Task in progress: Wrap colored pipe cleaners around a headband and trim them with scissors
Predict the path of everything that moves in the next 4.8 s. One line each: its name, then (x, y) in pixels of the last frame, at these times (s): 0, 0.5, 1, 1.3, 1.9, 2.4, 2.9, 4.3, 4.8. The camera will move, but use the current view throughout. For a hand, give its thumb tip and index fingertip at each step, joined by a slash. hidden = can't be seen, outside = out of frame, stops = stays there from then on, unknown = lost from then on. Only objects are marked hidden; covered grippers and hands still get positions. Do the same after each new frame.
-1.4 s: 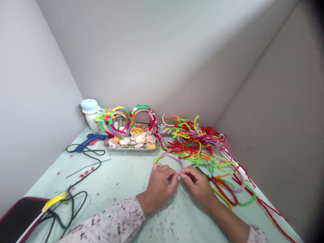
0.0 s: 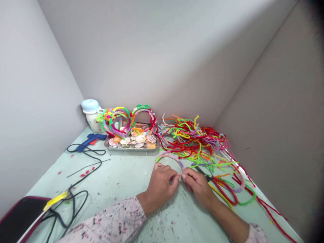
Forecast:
left hand: (178, 176)/(177, 181) (178, 175)/(178, 180) (177, 174)/(178, 178) stops
right hand: (183, 174)/(187, 184) (184, 176)/(182, 181) (182, 174)/(177, 173) (183, 174)/(176, 172) (184, 175)/(176, 171) (183, 176)/(176, 171) (183, 175)/(176, 171) (183, 174)/(177, 173) (183, 175)/(178, 174)

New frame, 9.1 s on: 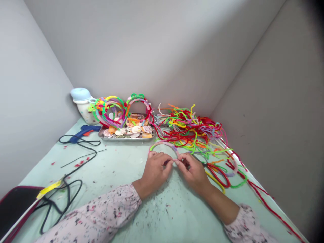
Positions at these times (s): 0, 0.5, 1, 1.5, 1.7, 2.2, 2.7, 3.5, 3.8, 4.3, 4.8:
pipe-cleaner-wrapped pastel headband: (164, 144) (163, 144) (163, 144) (163, 144) (163, 144) (163, 144) (163, 144) (170, 142) (178, 131) stops
left hand: (173, 161)/(174, 164) (172, 161)/(173, 164) (173, 161)/(174, 164) (172, 161)/(176, 161) (172, 161)/(176, 162) (173, 163)/(176, 164) (173, 163)/(175, 165) (176, 168)/(183, 169) (163, 152)/(161, 144) (171, 157)/(170, 154) (171, 158)/(169, 155)
right hand: (178, 161)/(178, 161) (177, 161)/(178, 162) (178, 161)/(179, 164) (179, 162)/(179, 163) (180, 162)/(179, 164) (178, 165)/(177, 166) (178, 165)/(178, 166) (184, 153)/(184, 146) (189, 151)/(190, 141) (185, 152)/(187, 142) (185, 152)/(185, 147)

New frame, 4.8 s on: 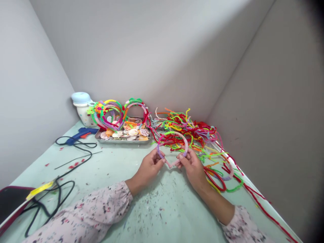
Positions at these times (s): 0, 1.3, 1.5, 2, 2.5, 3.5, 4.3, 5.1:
pipe-cleaner-wrapped pastel headband: (173, 134) (175, 140) (172, 142) (166, 145) (149, 146) (153, 143) (155, 144) (160, 146)
red and yellow handled scissors: (212, 177) (212, 177) (212, 177) (212, 177) (203, 174) (204, 176) (187, 178) (187, 176)
left hand: (166, 160)/(165, 157) (166, 173)/(173, 167) (166, 176)/(173, 171) (178, 174)/(180, 172) (164, 155)/(164, 157) (170, 161)/(168, 157) (172, 165)/(169, 158) (176, 173)/(174, 157)
right hand: (180, 154)/(181, 150) (178, 154)/(175, 151) (178, 154)/(175, 155) (177, 155)/(174, 151) (205, 169)/(202, 163) (200, 173)/(195, 177) (187, 184)/(184, 168) (190, 181)/(183, 166)

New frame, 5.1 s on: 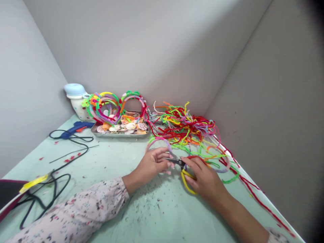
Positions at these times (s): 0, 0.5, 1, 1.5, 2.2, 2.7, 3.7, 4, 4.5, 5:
pipe-cleaner-wrapped pastel headband: (158, 139) (158, 139) (158, 140) (158, 140) (158, 140) (157, 140) (157, 141) (157, 140) (161, 143) (157, 149)
red and yellow handled scissors: (185, 168) (185, 169) (185, 172) (184, 172) (184, 173) (186, 177) (193, 174) (196, 171) (191, 174) (188, 173)
left hand: (174, 165)/(172, 150) (173, 165)/(171, 151) (174, 163)/(172, 150) (172, 166)/(170, 151) (176, 165)/(172, 154) (175, 164)/(173, 155) (176, 169)/(178, 156) (177, 166)/(176, 156) (179, 167)/(179, 170) (180, 169)/(177, 169)
right hand: (188, 173)/(181, 159) (188, 173)/(180, 160) (184, 176)/(179, 162) (183, 176)/(180, 161) (183, 176)/(179, 163) (180, 177)/(178, 165) (185, 171)/(180, 161) (187, 169)/(184, 158) (176, 173)/(180, 160) (175, 174)/(178, 159)

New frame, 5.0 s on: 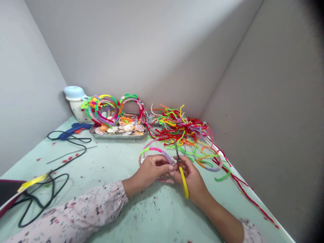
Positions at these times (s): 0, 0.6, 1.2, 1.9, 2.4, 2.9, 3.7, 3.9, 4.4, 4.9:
pipe-cleaner-wrapped pastel headband: (153, 149) (154, 149) (157, 149) (171, 135) (167, 137) (165, 130) (171, 154) (170, 163) (171, 151) (170, 157)
left hand: (175, 167)/(172, 168) (172, 160)/(170, 164) (174, 166)/(176, 167) (166, 158)/(166, 156) (160, 151)/(159, 147) (157, 149)/(157, 149) (160, 154)/(160, 152) stops
right hand: (170, 172)/(174, 158) (170, 174)/(173, 162) (172, 173)/(175, 159) (175, 168)/(178, 157) (177, 171)/(177, 161) (182, 175)/(176, 163) (179, 172)/(179, 162) (179, 174)/(178, 162) (178, 173)/(177, 161) (177, 173)/(179, 165)

